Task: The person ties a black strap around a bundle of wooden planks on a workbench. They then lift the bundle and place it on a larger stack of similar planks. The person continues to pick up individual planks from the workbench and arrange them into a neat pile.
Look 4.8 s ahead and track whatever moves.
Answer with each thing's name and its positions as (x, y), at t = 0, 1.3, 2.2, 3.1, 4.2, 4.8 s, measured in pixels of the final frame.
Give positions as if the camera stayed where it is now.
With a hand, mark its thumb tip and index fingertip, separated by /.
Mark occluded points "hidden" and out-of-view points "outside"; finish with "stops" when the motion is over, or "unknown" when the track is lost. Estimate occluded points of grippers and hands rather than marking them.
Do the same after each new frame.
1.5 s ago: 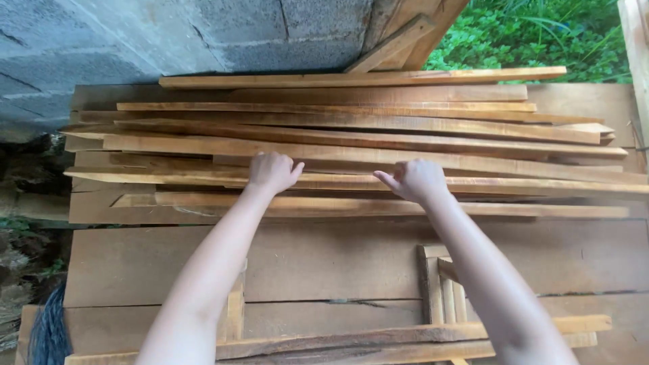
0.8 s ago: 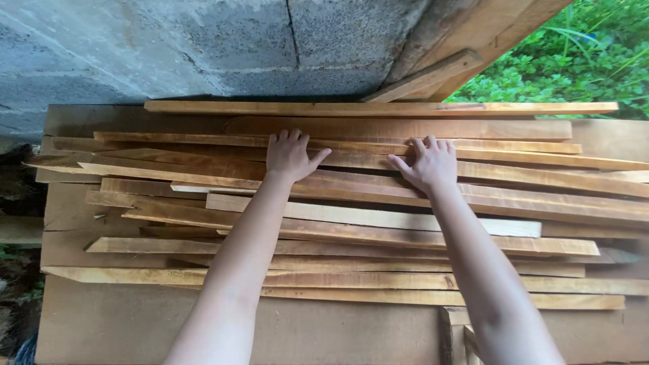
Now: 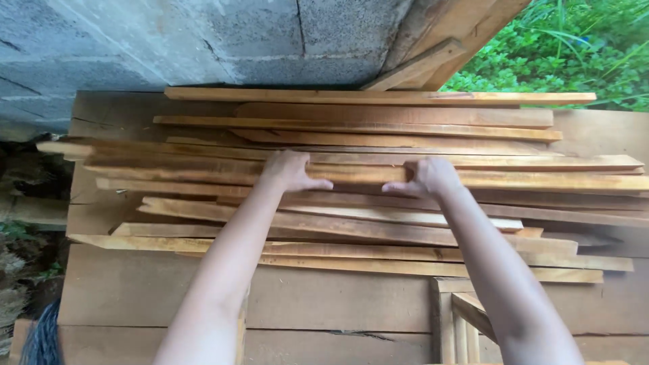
reddish plank with pointed tip: (357, 229) (357, 229) (357, 229) (378, 184) outside outside
orange-yellow wooden plank: (380, 97) (366, 109) (365, 229) (370, 232) stops
brown saw-marked plank: (365, 175) (378, 259) stops
left hand: (330, 187)/(304, 169) (314, 114)/(301, 107) (304, 236)/(289, 226) (313, 199)/(301, 177) outside (302, 322)/(304, 302)
right hand: (386, 187)/(411, 181) (416, 122)/(420, 105) (385, 243)/(400, 236) (384, 199)/(403, 188) outside (370, 336)/(372, 315)

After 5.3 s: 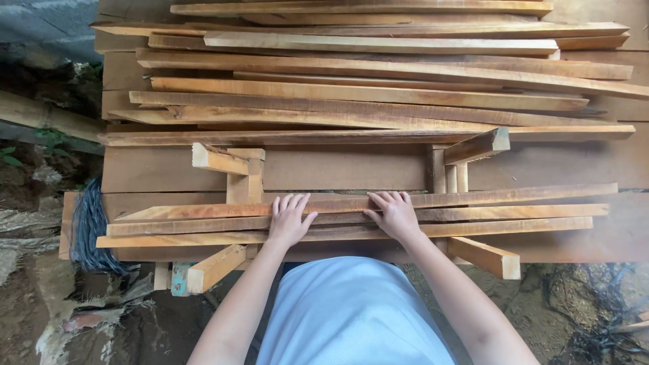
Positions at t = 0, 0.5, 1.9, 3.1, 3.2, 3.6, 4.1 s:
wooden plank with dark bark edge: (355, 218) (353, 221) (358, 186) stops
golden square-ended plank with bark streak: (345, 233) (345, 236) (350, 200) (346, 200) (343, 198) (348, 226) (346, 213)
reddish plank with pointed tip: (365, 203) (377, 246) (377, 246) (377, 246) (377, 246) (377, 246) (373, 237)
left hand: (316, 214)/(309, 195) (310, 245)/(308, 216) (310, 208)/(306, 180) (314, 222)/(307, 209) (311, 212)/(300, 193) (319, 247)/(305, 221) (317, 236)/(312, 208)
right hand: (366, 213)/(368, 195) (371, 248)/(378, 216) (376, 213)/(379, 179) (374, 220)/(382, 204) (375, 212)/(384, 191) (375, 240)/(389, 217) (376, 234)/(379, 202)

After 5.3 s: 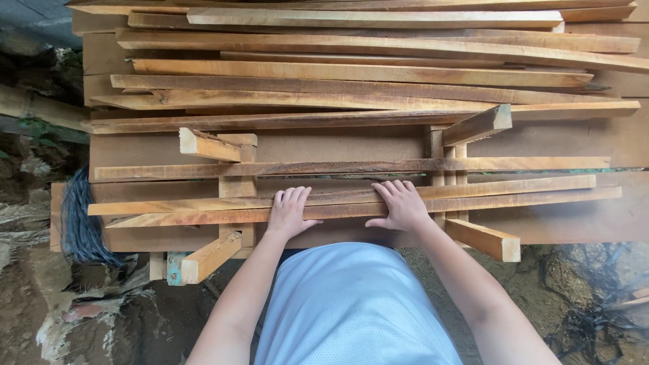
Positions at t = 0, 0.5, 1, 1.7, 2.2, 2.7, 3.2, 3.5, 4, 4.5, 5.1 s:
golden square-ended plank with bark streak: (343, 198) (346, 191) (349, 178) stops
reddish plank with pointed tip: (364, 210) (366, 204) (370, 193) (370, 193) (370, 193) (370, 193) (370, 193) (370, 193) (370, 193) (370, 193) (362, 207)
long tapered brown plank: (360, 119) (360, 119) (367, 113) (352, 106) (348, 126) (342, 209) (339, 219) (337, 211) (345, 217) (344, 223) (342, 222)
left hand: (318, 224)/(310, 189) (317, 217)/(313, 186) (308, 137)/(298, 119) (294, 121)/(290, 106) (280, 144)/(283, 117) (302, 221)/(295, 203) (296, 230)/(291, 220) (296, 221)/(291, 209) (307, 229)/(303, 210) (312, 219)/(303, 202) (313, 225)/(295, 198)
right hand: (370, 227)/(375, 186) (373, 212)/(378, 181) (386, 136)/(401, 111) (408, 119)/(410, 95) (409, 142)/(421, 114) (378, 228)/(387, 207) (370, 228)/(371, 217) (366, 217)/(364, 202) (361, 226)/(366, 207) (364, 216)/(369, 196) (364, 211)/(375, 192)

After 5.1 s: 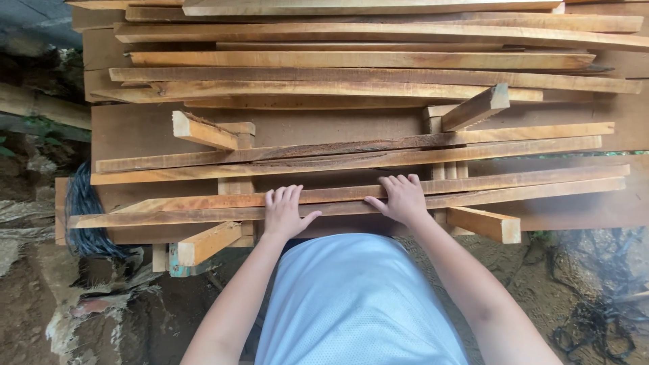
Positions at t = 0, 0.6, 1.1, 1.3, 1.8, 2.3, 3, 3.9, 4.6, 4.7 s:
reddish plank with pointed tip: (367, 193) (371, 192) (370, 192) (373, 181) (368, 182) (369, 183) (368, 181) (374, 204) stops
long tapered brown plank: (347, 208) (360, 196) stops
left hand: (318, 214)/(301, 187) (325, 215)/(308, 193) (322, 216)/(307, 193) (321, 210)/(308, 180) (327, 211)/(312, 178) (325, 209)/(312, 178) (322, 217)/(319, 177) (318, 219)/(311, 207) stops
right hand: (369, 199)/(380, 180) (362, 202)/(377, 192) (360, 202)/(375, 189) (360, 192)/(368, 175) (357, 189)/(366, 173) (354, 189)/(372, 182) (365, 211)/(366, 173) (363, 218)/(368, 199) (365, 217)/(371, 206) (365, 217)/(372, 205)

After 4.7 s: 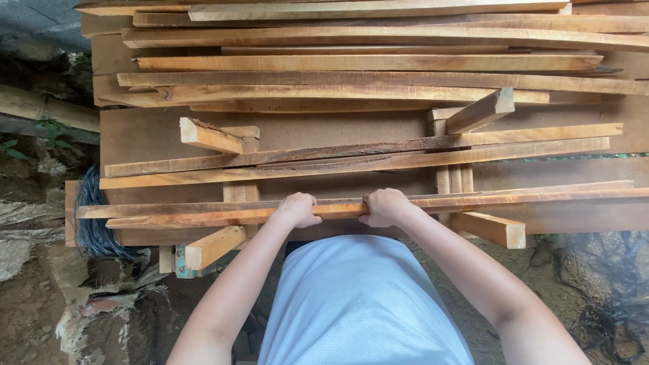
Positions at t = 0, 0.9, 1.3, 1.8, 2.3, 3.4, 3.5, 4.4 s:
golden square-ended plank with bark streak: (355, 163) (355, 163) (355, 163) (355, 163) (355, 163) (352, 184) stops
reddish plank with pointed tip: (375, 208) (368, 207) (368, 208) (364, 206) (366, 211) (351, 196) stops
long tapered brown plank: (355, 202) (355, 202) (355, 202) (342, 191) (343, 202) (342, 196) (342, 195) (337, 181)
left hand: (318, 221)/(312, 214) (316, 220)/(314, 205) (314, 223)/(311, 209) (323, 213)/(311, 187) (317, 221)/(299, 193) (318, 202)/(300, 183) (317, 199)/(300, 182) (316, 190)/(308, 177)
right hand: (364, 221)/(372, 208) (358, 219)/(360, 200) (357, 220)/(377, 209) (371, 201)/(382, 178) (368, 208)/(383, 190) (375, 187)/(391, 175) (374, 187)/(390, 174) (380, 184)/(392, 169)

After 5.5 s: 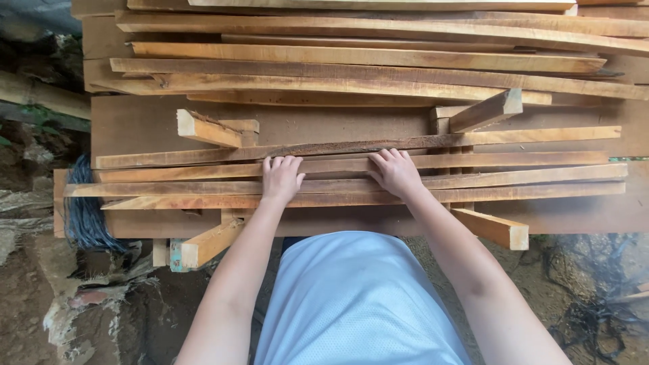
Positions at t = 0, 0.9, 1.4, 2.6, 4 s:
golden square-ended plank with bark streak: (351, 165) (363, 194) (353, 205) (356, 209) (361, 207)
long tapered brown plank: (346, 187) (346, 187) (346, 187) (351, 188) (348, 169)
left hand: (303, 177)/(301, 159) (294, 209)/(298, 192) (306, 211)/(300, 194) (316, 219)/(300, 174) (311, 217)/(303, 174)
right hand: (371, 175)/(371, 155) (369, 201)/(373, 186) (364, 206)/(369, 193) (358, 185)/(372, 177) (352, 180)/(370, 173)

